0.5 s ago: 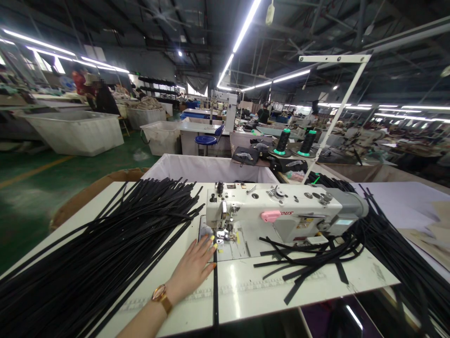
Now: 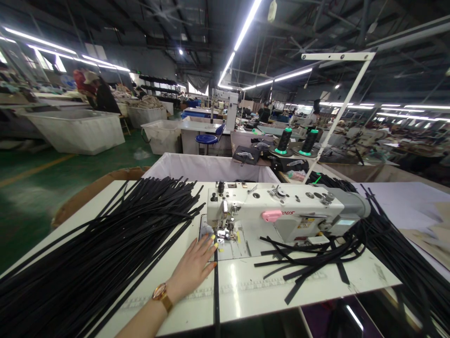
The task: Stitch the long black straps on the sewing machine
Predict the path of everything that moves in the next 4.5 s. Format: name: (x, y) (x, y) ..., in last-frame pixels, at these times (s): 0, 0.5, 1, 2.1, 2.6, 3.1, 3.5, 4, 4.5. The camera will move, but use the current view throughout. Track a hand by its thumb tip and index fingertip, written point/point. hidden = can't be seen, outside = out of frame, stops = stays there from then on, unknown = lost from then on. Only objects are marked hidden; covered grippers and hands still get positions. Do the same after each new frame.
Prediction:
metal thread snips: hidden (244, 306) (237, 283) stops
long black strap: (217, 282) (216, 268) (216, 254) hidden hidden hidden hidden hidden hidden
left hand: (214, 263)/(218, 245) (214, 262)/(218, 245) (213, 262)/(218, 245) (213, 260)/(218, 244) (207, 235)/(212, 233) (219, 221)/(222, 218) (214, 224)/(216, 219) unknown

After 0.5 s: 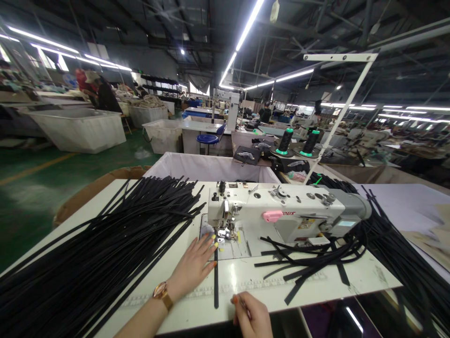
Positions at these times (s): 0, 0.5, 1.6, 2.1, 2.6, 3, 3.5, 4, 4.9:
metal thread snips: (243, 305) (237, 282) (236, 283) stops
long black strap: (216, 268) (216, 253) hidden hidden hidden hidden hidden hidden (193, 224)
left hand: (214, 261)/(218, 244) (213, 261)/(218, 244) (213, 260)/(218, 244) (207, 234)/(212, 232) (219, 221)/(223, 218) (214, 224)/(216, 219) unknown
right hand: (235, 297)/(233, 314) (236, 281)/(233, 284) stops

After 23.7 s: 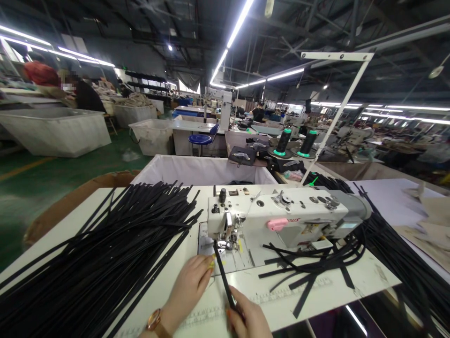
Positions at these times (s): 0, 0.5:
long black strap: (225, 281) (235, 282)
left hand: (210, 267)/(216, 261) (202, 262)/(206, 251)
right hand: (227, 309)/(225, 287) (229, 311)/(224, 322)

